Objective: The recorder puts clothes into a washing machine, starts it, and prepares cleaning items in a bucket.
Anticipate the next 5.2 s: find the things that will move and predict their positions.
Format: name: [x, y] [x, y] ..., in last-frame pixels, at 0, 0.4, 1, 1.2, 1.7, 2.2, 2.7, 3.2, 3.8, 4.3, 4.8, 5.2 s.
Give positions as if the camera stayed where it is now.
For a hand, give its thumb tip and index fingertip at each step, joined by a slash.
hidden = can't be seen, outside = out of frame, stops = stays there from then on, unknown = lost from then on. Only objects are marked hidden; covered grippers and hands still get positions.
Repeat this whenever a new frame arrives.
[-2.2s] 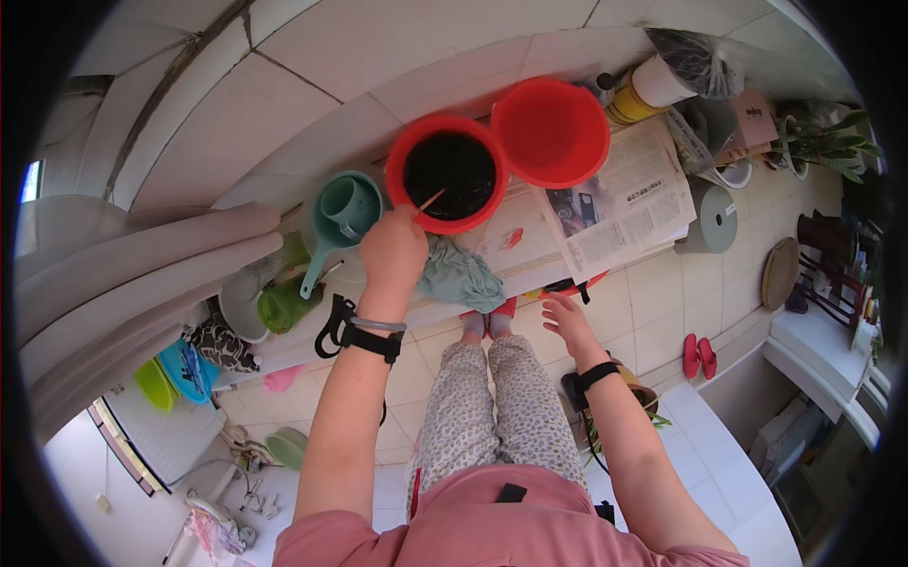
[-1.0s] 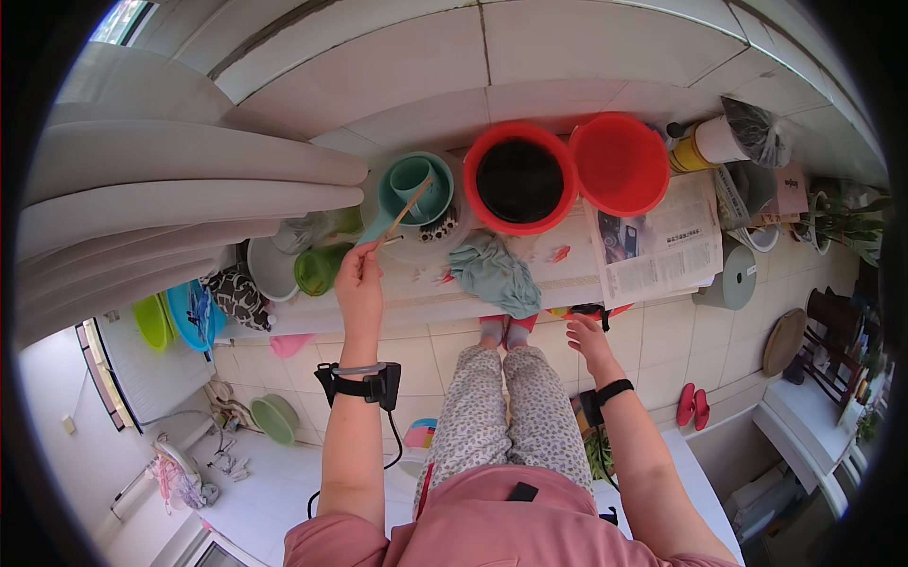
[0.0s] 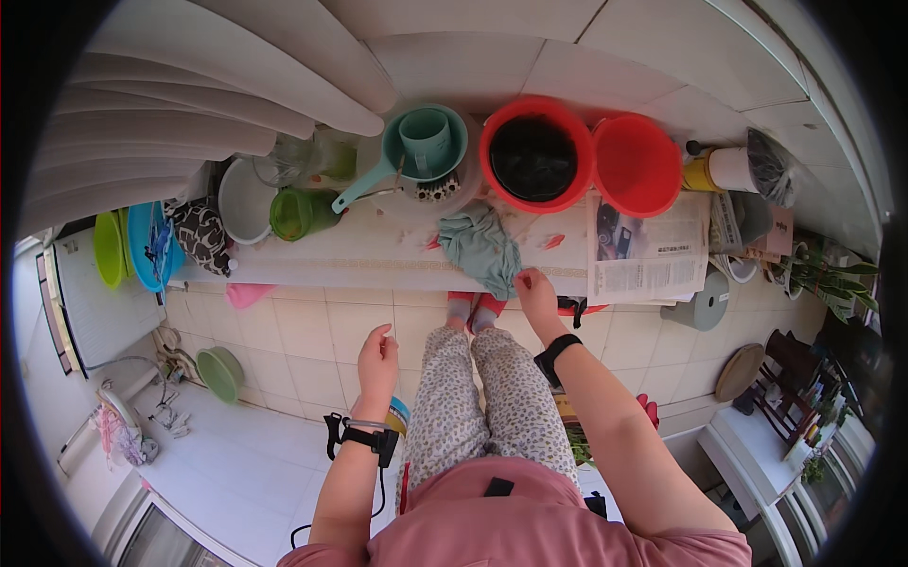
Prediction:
gray-green cloth: [481, 247] [478, 243] [489, 243] [478, 250] [337, 335] [250, 436] [223, 450] [178, 445] [172, 451] [163, 446] [150, 424] [160, 431]
left hand: [390, 340]/[388, 327] [438, 330]/[434, 319] [493, 257]/[483, 256] [475, 264]/[474, 270] [337, 353]/[343, 353] [258, 443]/[264, 440] [228, 455]/[232, 453] [185, 449]/[190, 447] [179, 452]/[183, 450] [172, 447]/[176, 446] [158, 426]/[162, 424] [167, 430]/[173, 432]
right hand: [514, 282]/[521, 276] [500, 248]/[507, 247] [511, 259]/[511, 258] [506, 267]/[505, 267] [442, 282]/[443, 281] [258, 345]/[261, 343] [174, 339]/[176, 337] [141, 356]/[143, 354] [155, 397]/[156, 394] [146, 388]/[150, 384] [131, 343]/[134, 341] [129, 314]/[132, 311]

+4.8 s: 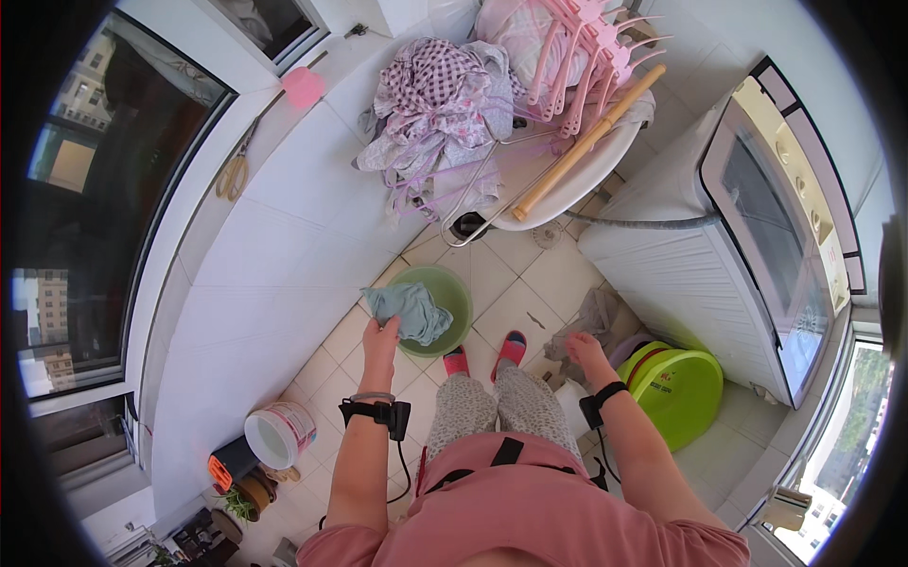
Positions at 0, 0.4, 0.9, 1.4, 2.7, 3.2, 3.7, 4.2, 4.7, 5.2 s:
gray-green cloth: [409, 310] [404, 227] [382, 202] [418, 218] [422, 209] [422, 209] hidden hidden hidden hidden
left hand: [394, 315]/[393, 315] [397, 238]/[388, 239] [419, 198]/[409, 184] [410, 213]/[406, 203] [401, 352]/[401, 346] [480, 368]/[476, 360] [542, 314]/[554, 305] [538, 290]/[547, 282] [573, 335]/[578, 334] [562, 349]/[565, 347]
right hand: [568, 339]/[566, 338] [585, 386]/[584, 385] [566, 412]/[567, 409] [553, 408]/[554, 406] [483, 496]/[485, 493] [416, 520]/[412, 519] [443, 508]/[441, 503] [446, 501]/[444, 496] [426, 499]/[422, 494] [412, 501]/[412, 495]

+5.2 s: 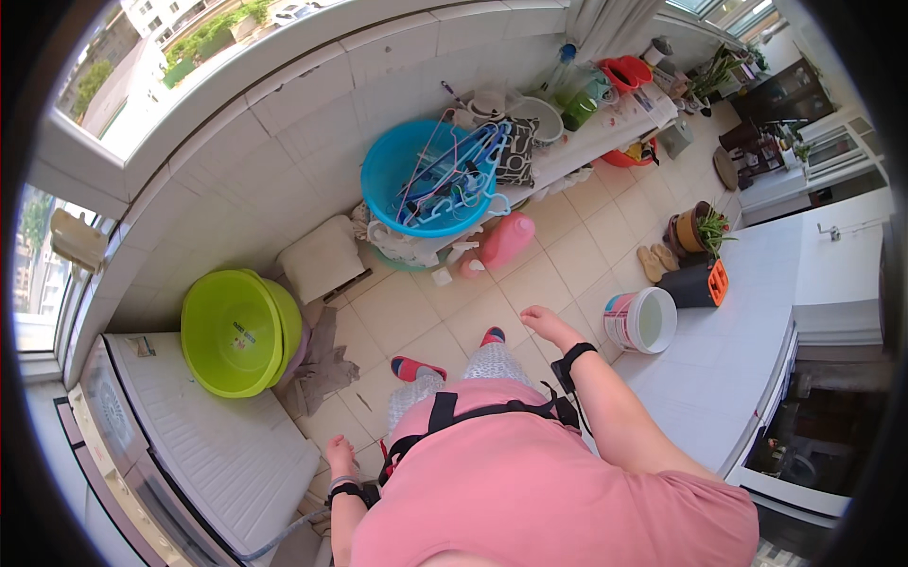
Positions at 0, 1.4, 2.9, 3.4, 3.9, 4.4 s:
bunch of blue and pink hangers: [454, 176] [454, 176] [466, 176] [467, 173] [471, 170] [447, 149]
left hand: [345, 439]/[343, 434] [425, 246]/[423, 232] [440, 210]/[443, 195] [442, 205]/[442, 194] [455, 210]/[454, 200] [436, 185]/[432, 170]
right hand: [524, 319]/[523, 318] [578, 309]/[578, 306] [501, 225]/[501, 226] [504, 223]/[499, 223] [490, 215]/[487, 212] [487, 193]/[488, 193]

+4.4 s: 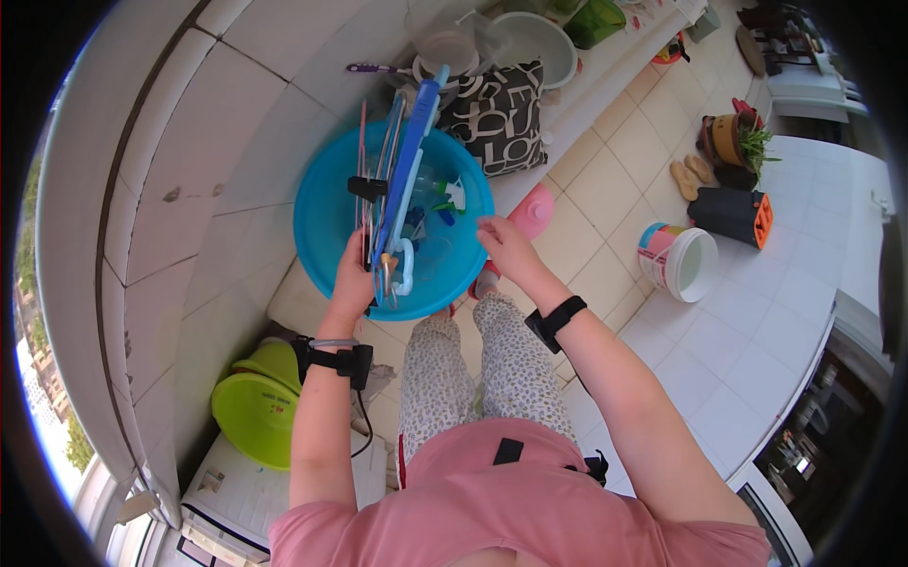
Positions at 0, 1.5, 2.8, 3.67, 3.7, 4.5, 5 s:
bunch of blue and pink hangers: [394, 187] [423, 198] [433, 217] stops
clear plastic spray bottle body: [423, 189] [452, 232] [586, 355] [641, 496] [641, 501] [582, 545] outside
green and white spray trigger head: [451, 197] [516, 281] [592, 270] [648, 386] [651, 393] [578, 491] [549, 534]
left hand: [398, 262]/[384, 234] [418, 255]/[411, 240] [517, 323]/[523, 271] [590, 439]/[588, 410] [591, 441]/[589, 414] [526, 478]/[568, 462] [504, 500]/[539, 493]
right hand: [478, 234]/[479, 221] [527, 271]/[530, 272] [641, 335]/[649, 320] [560, 444]/[607, 425] [563, 451]/[606, 429] [574, 481]/[569, 471] [550, 520]/[547, 510]

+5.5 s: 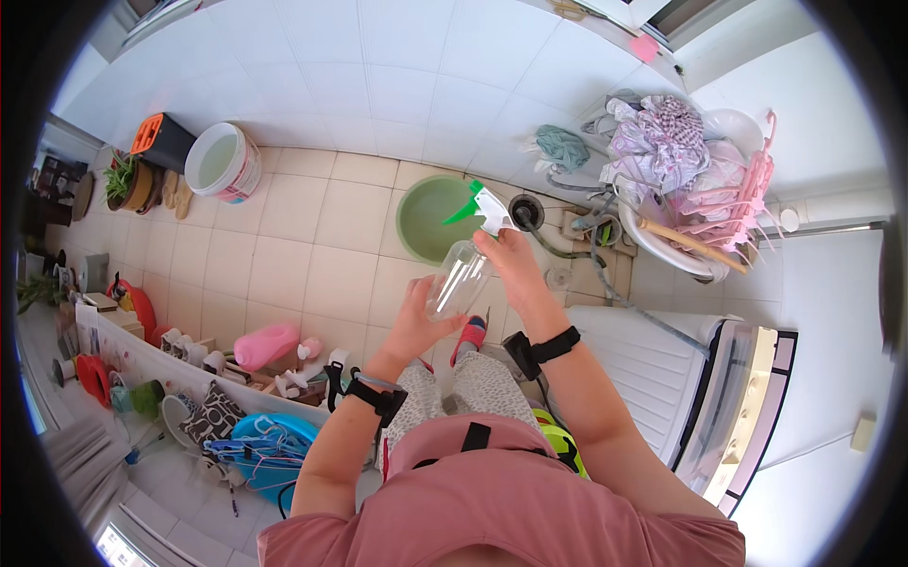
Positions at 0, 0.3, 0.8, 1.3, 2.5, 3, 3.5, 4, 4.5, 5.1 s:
clear plastic spray bottle body: [458, 281] [487, 276] [537, 277] [548, 262] [534, 223] [563, 219] [570, 215] [562, 213] [561, 215] [582, 197]
green and white spray trigger head: [485, 208] [518, 218] [585, 212] [636, 182] [682, 246] [679, 245] [675, 242] [670, 240] [660, 235] [658, 246]
left hand: [464, 320]/[443, 280] [494, 314]/[469, 275] [538, 300]/[524, 269] [545, 294]/[533, 260] [545, 223]/[528, 236] [568, 207]/[560, 220] [569, 198]/[569, 216] [563, 195]/[559, 215] [556, 199]/[559, 218] [567, 189]/[585, 193]
right hand: [478, 231]/[472, 227] [517, 227]/[507, 222] [577, 224]/[562, 213] [631, 192]/[614, 175] [670, 244]/[670, 239] [667, 244]/[666, 238] unknown

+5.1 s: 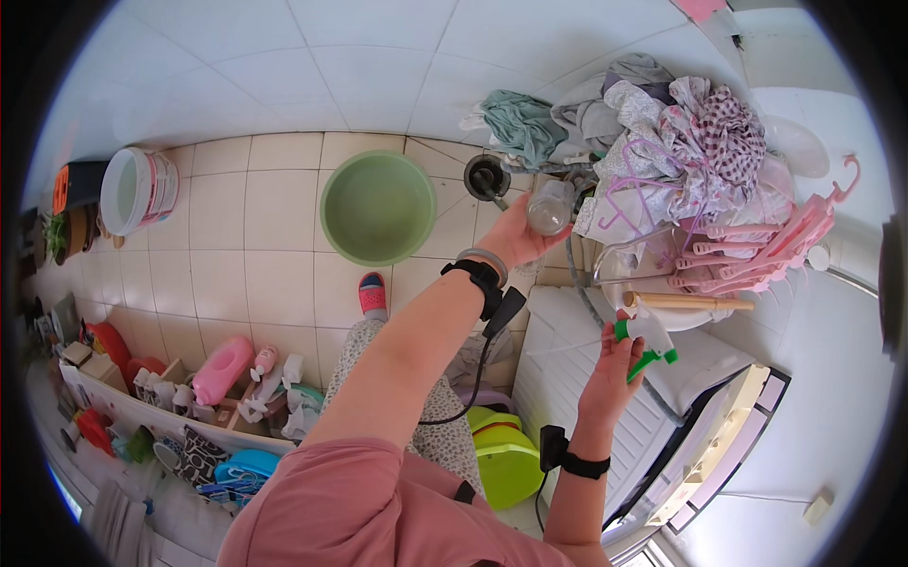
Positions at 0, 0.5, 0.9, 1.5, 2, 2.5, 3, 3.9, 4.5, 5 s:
clear plastic spray bottle body: [550, 207] [516, 236] [433, 288] [442, 346] [481, 413] [497, 418] [424, 442] [219, 481] [190, 489] [173, 480]
green and white spray trigger head: [647, 337] [636, 318] [676, 303] [632, 318] [592, 361] [595, 355] [431, 377] [155, 455] [147, 471] [127, 466]
left hand: [529, 194]/[556, 200] [504, 222]/[515, 233] [427, 324]/[413, 275] [430, 379]/[415, 327] [470, 462]/[478, 379] [495, 444]/[462, 394] [446, 467]/[386, 428] [265, 494]/[208, 476] [215, 494]/[193, 494] [195, 484]/[176, 481]
right hand: [628, 341]/[635, 319] [616, 323]/[625, 298] [649, 309]/[651, 272] [601, 336]/[607, 287] [566, 392]/[542, 334] [556, 391]/[554, 324] [453, 419]/[432, 367] [172, 476]/[160, 441] [176, 512]/[162, 500] [141, 477]/[138, 462]

